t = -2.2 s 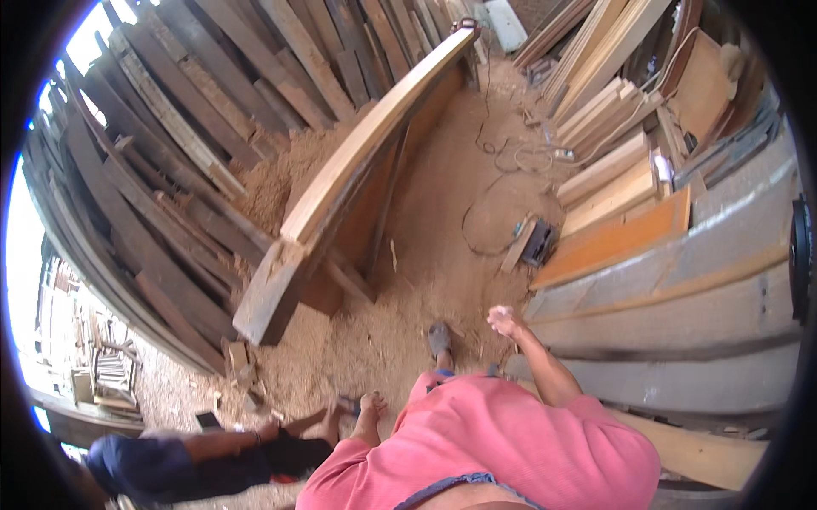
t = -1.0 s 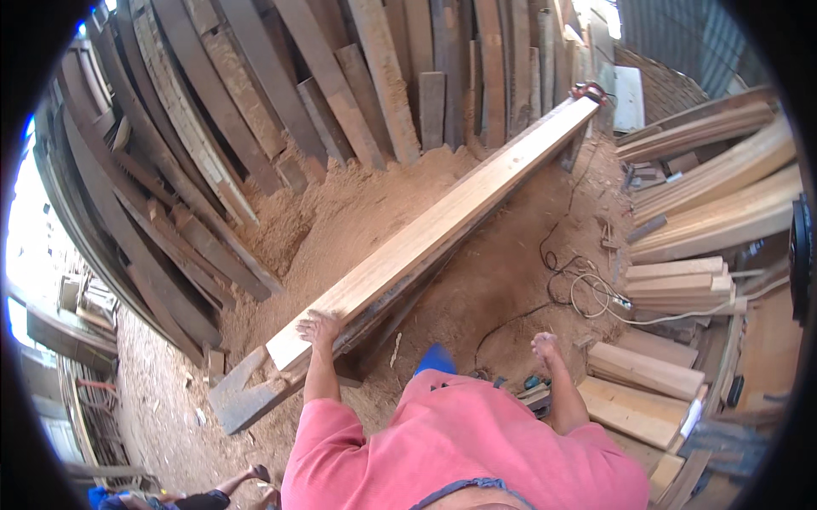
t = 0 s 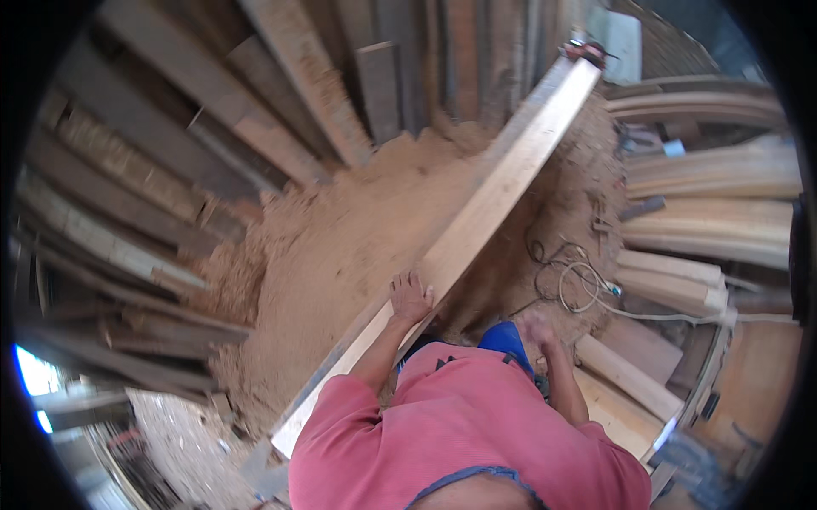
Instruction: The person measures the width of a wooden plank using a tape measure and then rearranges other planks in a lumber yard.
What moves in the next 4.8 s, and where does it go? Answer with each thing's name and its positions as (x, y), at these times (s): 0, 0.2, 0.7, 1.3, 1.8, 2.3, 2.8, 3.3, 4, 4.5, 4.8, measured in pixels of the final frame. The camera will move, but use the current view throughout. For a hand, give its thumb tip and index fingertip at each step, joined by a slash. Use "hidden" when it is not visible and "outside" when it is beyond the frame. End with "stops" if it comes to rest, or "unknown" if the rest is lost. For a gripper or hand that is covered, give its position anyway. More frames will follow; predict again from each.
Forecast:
long pale planed wooden plank: (466, 236) (466, 236) (466, 236) (466, 236) (466, 236) (466, 236) (466, 236) (466, 236) (494, 205) stops
left hand: (435, 290)/(419, 264) (466, 268)/(448, 232) (474, 251)/(447, 215) (467, 264)/(439, 228) (472, 266)/(443, 230) (469, 265)/(439, 232) (494, 212)/(473, 202) (469, 240)/(466, 285) (440, 240)/(439, 293) (450, 250)/(447, 300) (447, 297)/(442, 295)
right hand: (529, 320)/(525, 323) (571, 250)/(552, 226) unknown

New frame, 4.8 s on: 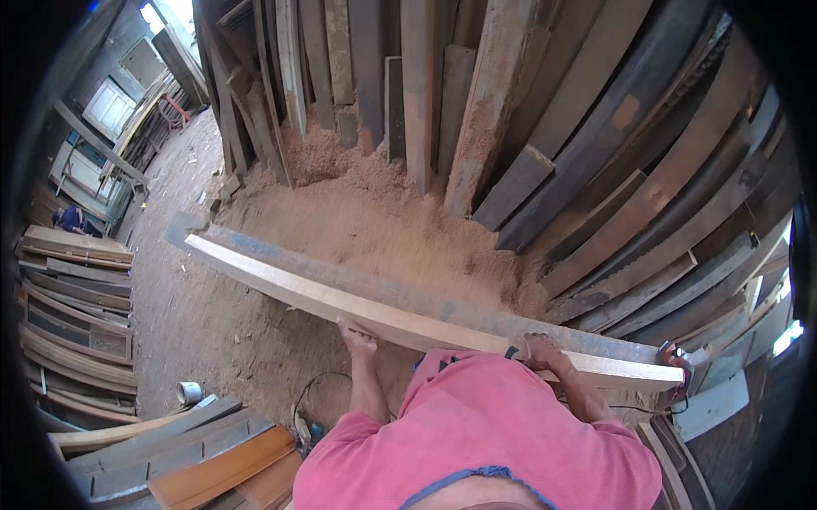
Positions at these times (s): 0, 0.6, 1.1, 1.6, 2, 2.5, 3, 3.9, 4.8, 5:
long pale planed wooden plank: (428, 334) (425, 319) (395, 320) (405, 301) (397, 112) (484, 45) (532, 48) (623, 89) (652, 124) (651, 121)
left hand: (338, 319)/(348, 319) (316, 306)/(332, 282) (213, 270)/(218, 241) (84, 170)/(98, 144) (104, 44)/outside (433, 40)/(422, 23) (464, 173)/(473, 163) (550, 190)/(583, 160) (611, 204)/(610, 136) (611, 203)/(606, 130)
right hand: (518, 366)/(528, 341) (546, 348)/(554, 322) (512, 331)/(512, 299) (484, 317)/(496, 279) (475, 247)/(495, 199) (484, 207)/(514, 170) (513, 130)/(577, 96) (651, 150)/(635, 127) (671, 168)/(674, 193) (687, 162)/(694, 181)

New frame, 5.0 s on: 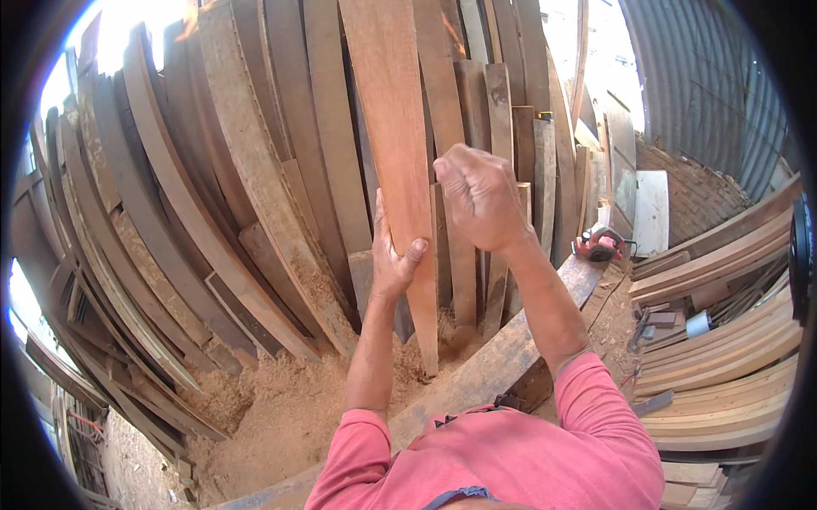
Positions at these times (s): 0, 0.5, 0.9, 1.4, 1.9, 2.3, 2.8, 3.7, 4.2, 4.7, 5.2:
long pale planed wooden plank: (398, 166) (382, 172) (349, 185) (335, 182) (304, 212) (284, 272) (289, 321) (395, 124) (410, 116) (415, 131) (426, 114)
yellow and black tape measure: (544, 115) (544, 115) (544, 115) (544, 115) (544, 115) (544, 115) (541, 120) (491, 163) (475, 160) (505, 157) (580, 94)
left hand: (425, 243)/(382, 199) (413, 239)/(392, 207) (380, 223)/(336, 204) (367, 216)/(319, 211) (343, 239)/(295, 237) (336, 295)/(296, 297) (351, 345)/(303, 340) (434, 217)/(424, 149) (451, 223)/(443, 182) (437, 212)/(417, 172) (459, 174)/(399, 146)
right hand: (434, 171)/(450, 173) (452, 220)/(467, 228) (535, 406)/(540, 398) (540, 358)/(542, 352) (554, 196)/(560, 185) (545, 125)/(554, 115) (536, 123)/(544, 119) (487, 172)/(474, 155) (473, 178)/(458, 146) (505, 168)/(485, 154) (576, 108)/(562, 80)

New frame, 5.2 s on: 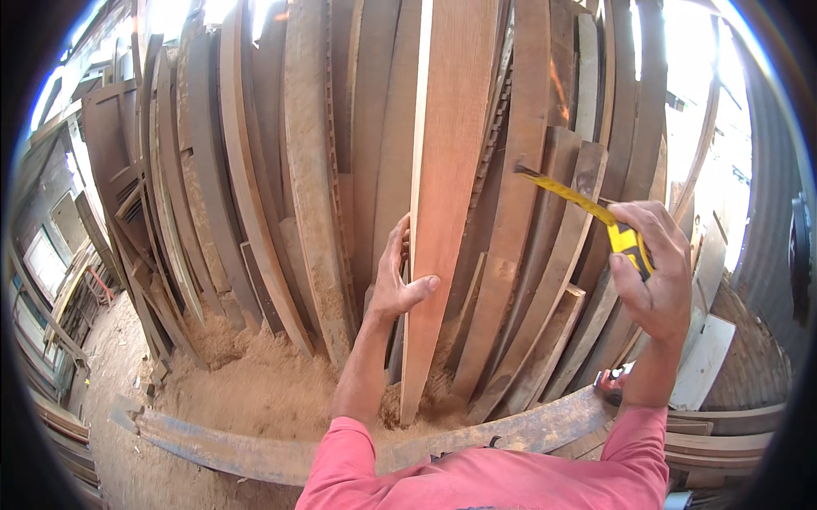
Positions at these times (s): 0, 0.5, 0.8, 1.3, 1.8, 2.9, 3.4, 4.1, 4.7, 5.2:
long pale planed wooden plank: (444, 191) (441, 184) (429, 179) (437, 177) (445, 180) (353, 171) (305, 193) (293, 195) stops
yellow and black tape measure: (629, 247) (562, 190) (548, 181) (554, 176) (492, 190) (545, 235) (451, 146) (411, 129) (413, 126) (409, 120)
left hand: (442, 282)/(408, 216) (437, 285)/(404, 216) (425, 286)/(396, 219) (431, 282)/(402, 217) (439, 292)/(393, 234) (317, 244)/(342, 232) (284, 266)/(329, 248) (289, 269)/(322, 251) stops
right hand: (623, 260)/(621, 209) (549, 198)/(541, 150) (535, 193)/(526, 143) (539, 190)/(532, 142) (491, 186)/(484, 158) (534, 251)/(521, 211) (445, 160)/(420, 113) (414, 147)/(380, 106) (403, 137)/(380, 101) (400, 133)/(379, 99)

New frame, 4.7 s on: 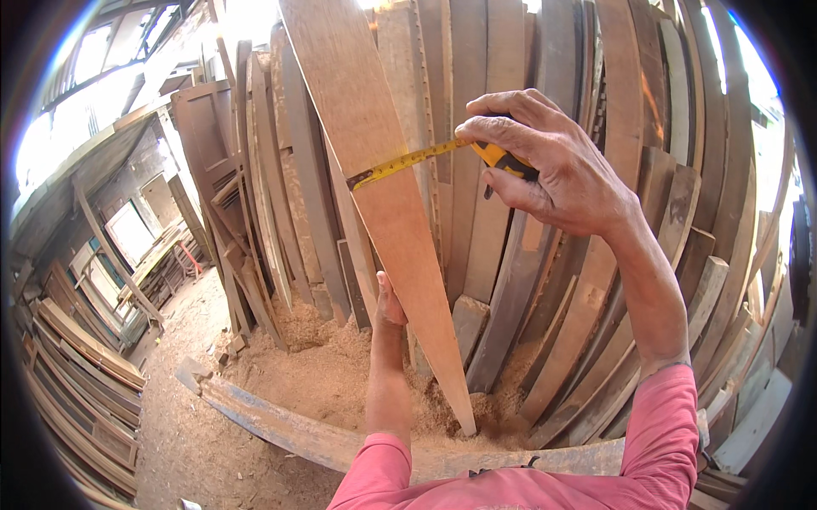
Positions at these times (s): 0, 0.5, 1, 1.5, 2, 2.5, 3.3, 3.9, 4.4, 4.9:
long pale planed wooden plank: (389, 204) (391, 203) (392, 192) (395, 196) (408, 189) (421, 250) (404, 234) (401, 255) (413, 269) (495, 291)
yellow and black tape measure: (504, 157) (501, 149) (477, 53) (488, 48) (486, 55) (496, 225) (498, 287) (507, 364) (550, 484) (551, 475)
left hand: (384, 274)/(415, 259) (386, 271)/(419, 256) (382, 271)/(419, 257) (382, 271)/(420, 258) (381, 268)/(427, 256) (378, 254)/(423, 240) (375, 252)/(415, 243) (383, 267)/(414, 257) (395, 306)/(417, 290) (469, 338)/(474, 322)
right hand: (496, 167)/(472, 129) (493, 161)/(472, 126) (462, 62)/(434, 27) (479, 58)/(454, 14) (479, 63)/(451, 26) (496, 228)/(481, 199) (499, 304)/(483, 285) (502, 380)/(497, 348) (541, 476)/(549, 460) (502, 293)/(524, 241)

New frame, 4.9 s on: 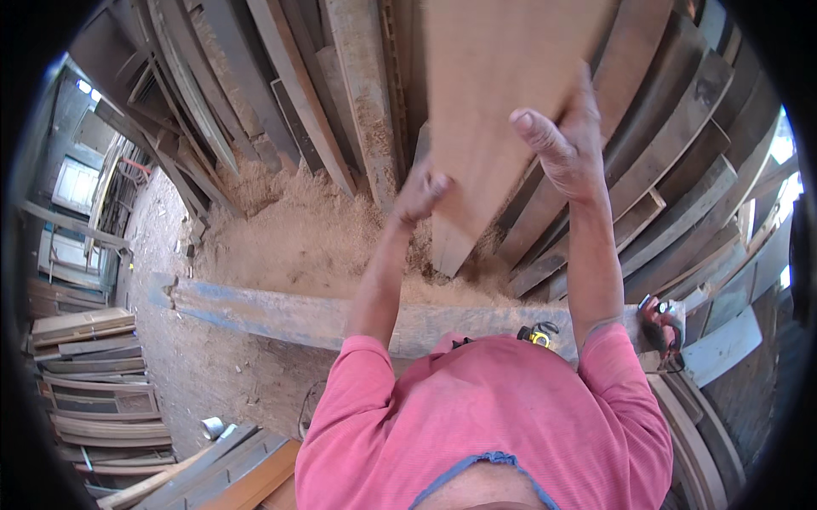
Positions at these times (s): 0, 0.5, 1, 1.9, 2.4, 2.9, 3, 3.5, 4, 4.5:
long pale planed wooden plank: (492, 115) (553, 210) (403, 84) outside (417, 34) (414, 23) (419, 29) stops
left hand: (446, 178)/(450, 156) (500, 249)/(490, 211) (379, 127)/(388, 103) (401, 314)/(386, 298) (397, 319)/(383, 306) (397, 322)/(382, 308) (399, 321)/(384, 306) (399, 318)/(385, 303) (391, 316)/(377, 301) (398, 307)/(385, 293)
right hand: (512, 119)/(537, 49) (722, 250)/(734, 207) outside outside/(461, 1) outside/(452, 2) (427, 60)/(446, 61) (432, 65)/(450, 67) (453, 163)/(462, 167) (512, 315)/(522, 310) (511, 310)/(520, 309)

